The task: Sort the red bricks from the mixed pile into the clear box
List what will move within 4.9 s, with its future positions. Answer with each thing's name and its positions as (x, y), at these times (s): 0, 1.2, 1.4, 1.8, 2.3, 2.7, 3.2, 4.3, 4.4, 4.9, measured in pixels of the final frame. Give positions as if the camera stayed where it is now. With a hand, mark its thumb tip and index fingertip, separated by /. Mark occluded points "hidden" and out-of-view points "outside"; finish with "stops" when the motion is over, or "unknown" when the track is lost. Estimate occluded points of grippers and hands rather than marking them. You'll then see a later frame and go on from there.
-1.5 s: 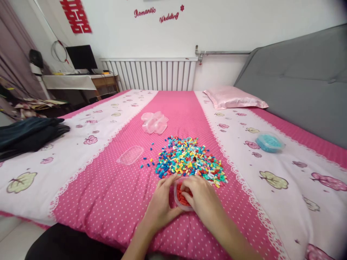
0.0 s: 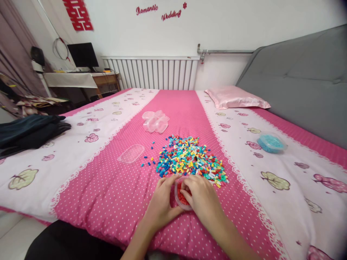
small red brick: hidden hidden hidden hidden (168, 171) (163, 169) (165, 174) (190, 173) (192, 172) hidden
left hand: (188, 205)/(179, 176) (184, 201)/(184, 182) (186, 205)/(179, 178) (167, 174)/(168, 172) (168, 173)/(171, 172) (163, 169)/(163, 166) (166, 174)/(163, 177) (194, 181)/(187, 174) (183, 180)/(180, 170) (189, 209)/(177, 177)
right hand: (185, 190)/(182, 191) (199, 179)/(193, 182) (199, 178)/(194, 181) (201, 177)/(196, 180) (199, 180)/(194, 182) (198, 176)/(193, 179) (196, 177)/(190, 179) (195, 177)/(188, 175) (197, 177)/(188, 172) (191, 187)/(181, 183)

